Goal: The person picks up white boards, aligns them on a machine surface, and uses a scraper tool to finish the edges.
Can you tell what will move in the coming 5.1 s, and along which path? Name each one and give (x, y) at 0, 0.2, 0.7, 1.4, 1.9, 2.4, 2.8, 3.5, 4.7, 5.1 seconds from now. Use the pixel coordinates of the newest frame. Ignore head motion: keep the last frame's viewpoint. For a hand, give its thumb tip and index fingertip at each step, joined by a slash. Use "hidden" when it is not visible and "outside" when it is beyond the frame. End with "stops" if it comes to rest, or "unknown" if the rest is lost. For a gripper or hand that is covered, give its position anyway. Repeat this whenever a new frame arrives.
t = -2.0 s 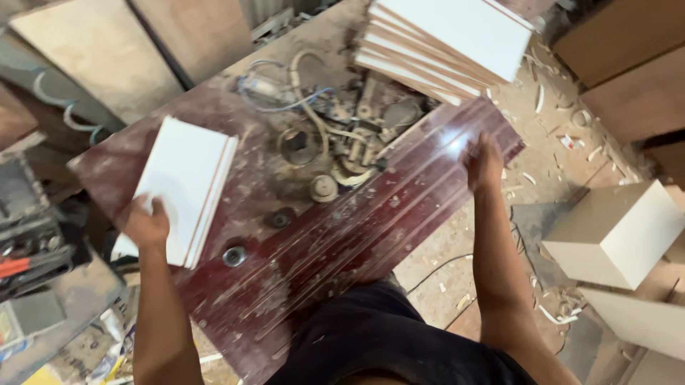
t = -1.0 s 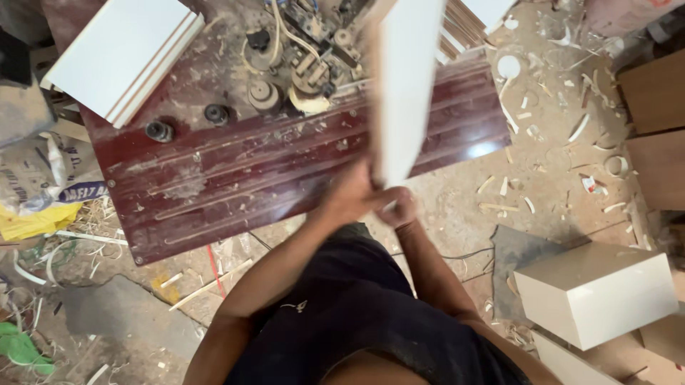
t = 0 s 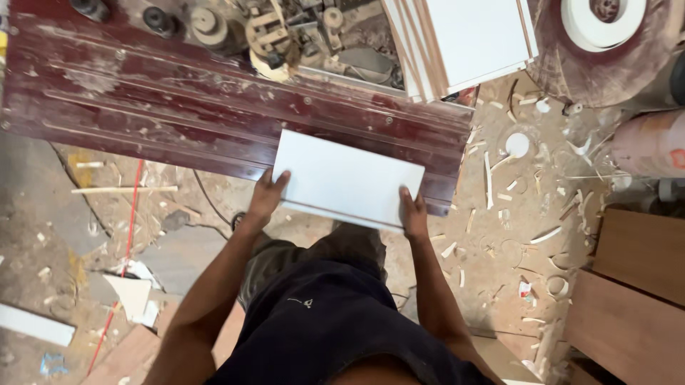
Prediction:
white grooved board: (347, 181) (346, 157) (328, 126) (319, 116) (312, 109) (294, 108) (271, 102) (251, 90) (192, 78) (126, 83)
left hand: (290, 174)/(288, 172) (298, 150)/(278, 149) (291, 123)/(272, 111) (278, 112)/(267, 102) (269, 107)/(259, 96) (256, 106)/(246, 95) (232, 100)/(223, 90) (217, 91)/(210, 81) (162, 84)/(152, 72) (99, 93)/(91, 86)
right hand: (403, 189)/(402, 180) (400, 161)/(414, 147) (356, 166)/(347, 139) (346, 163)/(331, 132) (336, 157)/(324, 128) (324, 158)/(312, 129) (304, 154)/(291, 125) (281, 145)/(272, 114) (228, 136)/(217, 105) (170, 141)/(160, 113)

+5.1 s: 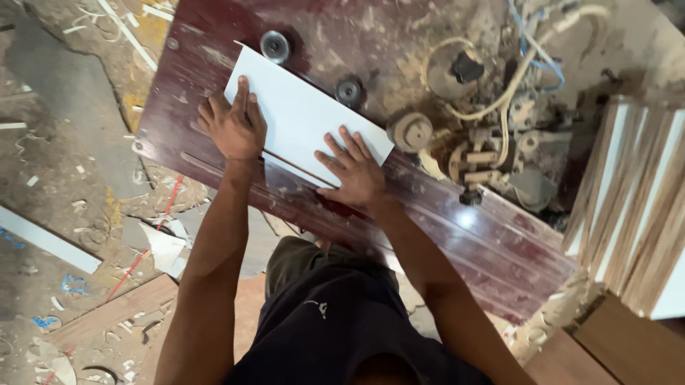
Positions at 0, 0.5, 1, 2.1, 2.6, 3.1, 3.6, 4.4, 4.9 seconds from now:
white grooved board: (305, 118) (206, 80) (193, 120) (167, 76) outside outside outside stops
white grooved board: (674, 294) (674, 294) (674, 294) (674, 294) (674, 294) (674, 294) outside outside (491, 364)
left hand: (253, 99)/(244, 82) (135, 51)/(121, 31) (130, 97)/(112, 82) (83, 39)/(70, 34) outside (146, 78)/(142, 66) (194, 76)/(197, 65) (556, 205)/(557, 184) (427, 231)/(428, 221)
right hand: (319, 191)/(317, 152) (229, 161)/(221, 117) (227, 185)/(210, 144) (191, 79)/(179, 25) outside outside (661, 143)/outside (602, 224)/(661, 227) (504, 283)/(507, 269)

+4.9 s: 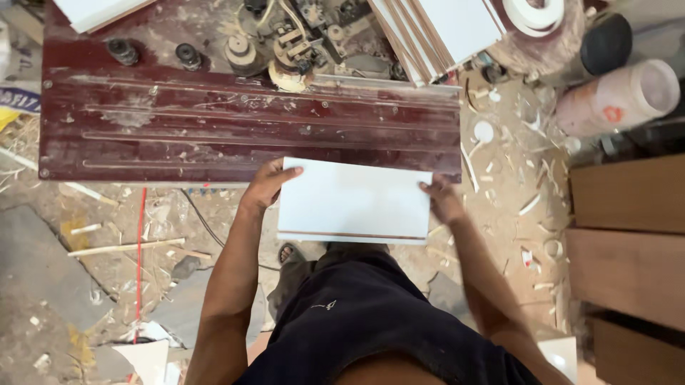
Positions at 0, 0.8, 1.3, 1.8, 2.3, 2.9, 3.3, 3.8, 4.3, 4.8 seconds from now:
white grooved board: (354, 201) (318, 121) (290, 101) (281, 97) (272, 98) (274, 95) (282, 90) (291, 85) (287, 77) (285, 76)
left hand: (301, 174)/(304, 169) (282, 147)/(264, 141) (278, 134)/(266, 123) (271, 128)/(259, 119) (268, 126)/(257, 117) (264, 127)/(253, 117) (261, 124)/(251, 113) (256, 118)/(246, 110) (252, 112)/(241, 101) (247, 110)/(236, 97)
right hand: (422, 185)/(422, 176) (364, 137)/(360, 133) (351, 160)/(332, 131) (347, 159)/(325, 129) (344, 158)/(322, 128) (338, 160)/(318, 128) (333, 157)/(317, 126) (335, 154)/(316, 123) (329, 144)/(311, 115) (325, 142)/(308, 112)

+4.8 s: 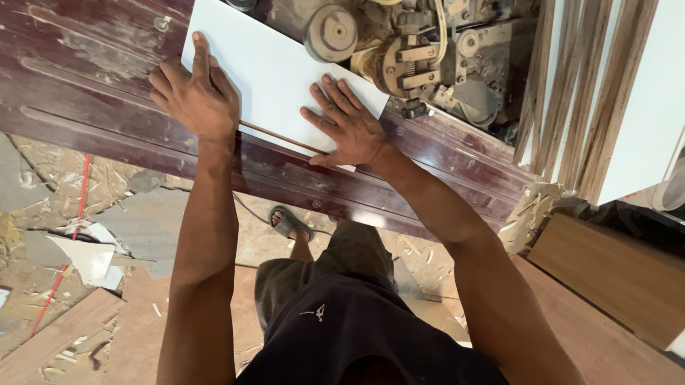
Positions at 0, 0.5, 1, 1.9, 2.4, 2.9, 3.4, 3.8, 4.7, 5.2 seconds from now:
white grooved board: (280, 80) (276, 70) (263, 30) (247, 33) (396, 213) (176, 139) outside outside outside outside
left hand: (209, 61)/(194, 32) (197, 58)/(182, 23) (192, 42)/(175, 8) (59, 35)/(29, 3) (246, 131)/(236, 110) (107, 90)/(84, 61) outside outside (180, 200)/(181, 175) (412, 253)/(410, 168)
right hand: (308, 162)/(303, 106) (302, 158)/(294, 101) (299, 143)/(290, 87) (240, 123)/(217, 65) (336, 193)/(334, 171) (251, 158)/(239, 131) (107, 63)/(118, 51) (196, 186)/(203, 158) (386, 260)/(398, 238) (366, 212)/(381, 197)

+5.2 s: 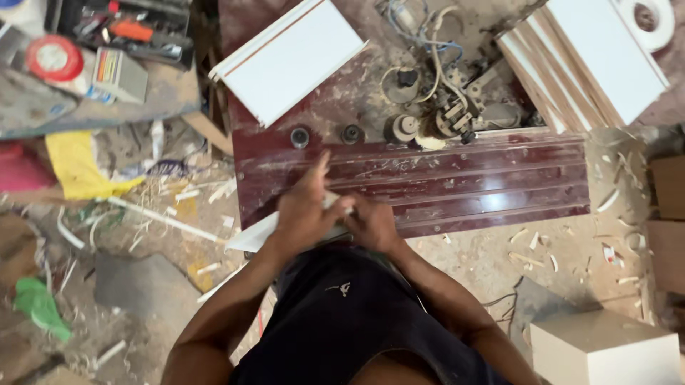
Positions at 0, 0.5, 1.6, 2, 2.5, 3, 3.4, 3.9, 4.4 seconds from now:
white grooved board: (268, 229) (208, 17) (395, 100) (395, 100) hidden hidden hidden hidden hidden
white grooved board: (608, 59) (608, 59) (607, 110) (610, 117) (546, 219) (473, 221) (453, 206) (513, 269) (460, 211)
left hand: (343, 201)/(321, 163) (218, 25)/(206, 44) (305, 190)/(308, 188) (343, 222)/(347, 219) (398, 232)/(407, 219) (412, 227)/(395, 232) (401, 221)/(385, 230) (532, 220)/(505, 208) (446, 216)/(429, 205)
right hand: (340, 213)/(346, 201) (385, 168)/(393, 155) (621, 107)/(626, 110) (611, 125)/(603, 115) (604, 222)/(593, 203) (509, 209)/(510, 184) (493, 194)/(498, 168) (502, 277)/(489, 267) (479, 233)/(473, 236)

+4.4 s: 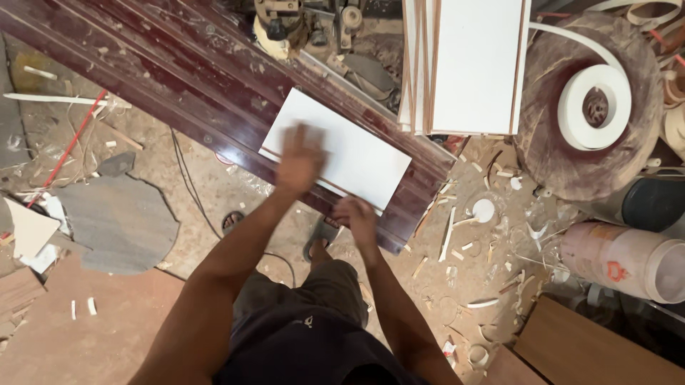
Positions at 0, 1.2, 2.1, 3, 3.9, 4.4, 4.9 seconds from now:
white grooved board: (336, 151) (305, 73) (288, 63) (284, 41) (278, 25) (274, 18) (267, 8)
left hand: (329, 156)/(324, 133) (282, 79)/(278, 64) (277, 73)/(272, 56) (256, 46)/(253, 30) (239, 22)/(236, 6) (233, 15)/outside (223, 2)/outside
right hand: (346, 196)/(341, 197) (334, 157)/(330, 111) (324, 151)/(324, 108) (305, 135)/(305, 89) (288, 115)/(292, 70) (282, 107)/(288, 64) (277, 99)/(281, 52)

